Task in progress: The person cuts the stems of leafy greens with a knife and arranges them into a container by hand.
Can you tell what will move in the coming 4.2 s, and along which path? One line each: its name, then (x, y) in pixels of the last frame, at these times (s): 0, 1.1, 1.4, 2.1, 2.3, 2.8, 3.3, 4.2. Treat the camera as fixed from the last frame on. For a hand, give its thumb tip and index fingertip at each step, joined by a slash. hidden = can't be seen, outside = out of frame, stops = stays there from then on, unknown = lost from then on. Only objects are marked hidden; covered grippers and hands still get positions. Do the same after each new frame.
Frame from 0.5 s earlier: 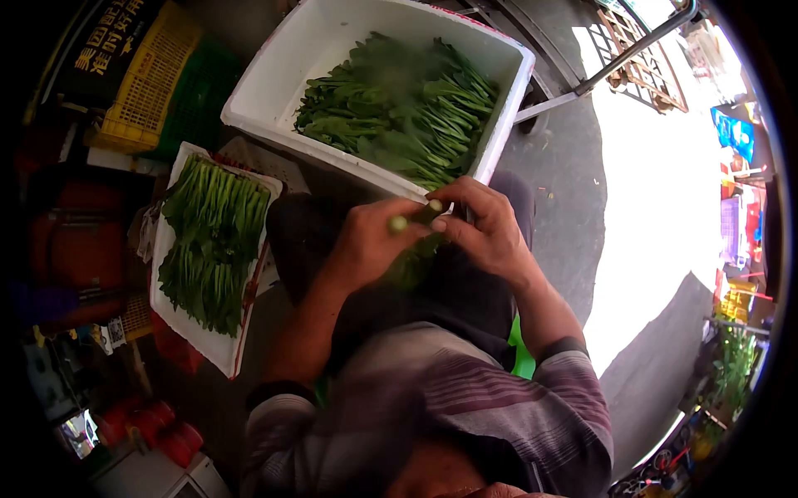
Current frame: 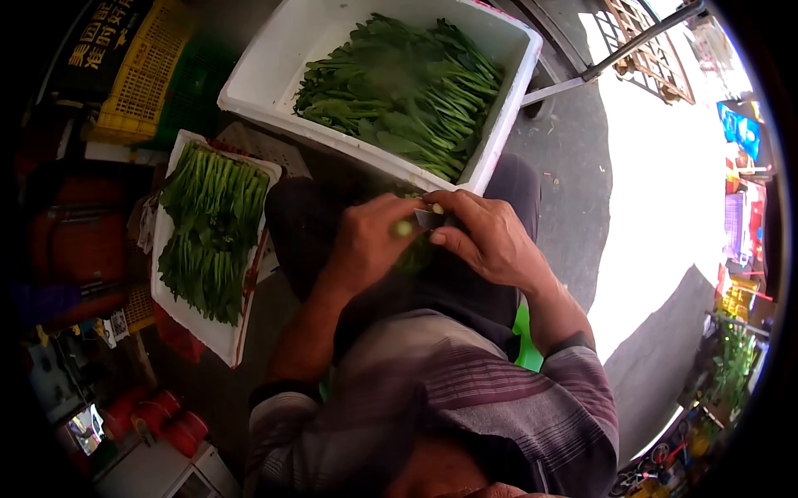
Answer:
small knife: (429, 219) (423, 225) (422, 227) (420, 226) (425, 218) (424, 194) (411, 206) (382, 257)
small bunch of leafy green stalks: (413, 245) (410, 248) (408, 249) (407, 251) (406, 247) (396, 247) (363, 262) (199, 261)
left hand: (411, 225)/(420, 204) (400, 229)/(416, 210) (401, 229)/(417, 211) (409, 237)/(409, 220) (404, 229)/(408, 213) (397, 199)/(401, 197) (373, 220)/(378, 218) (169, 231)/(158, 230)

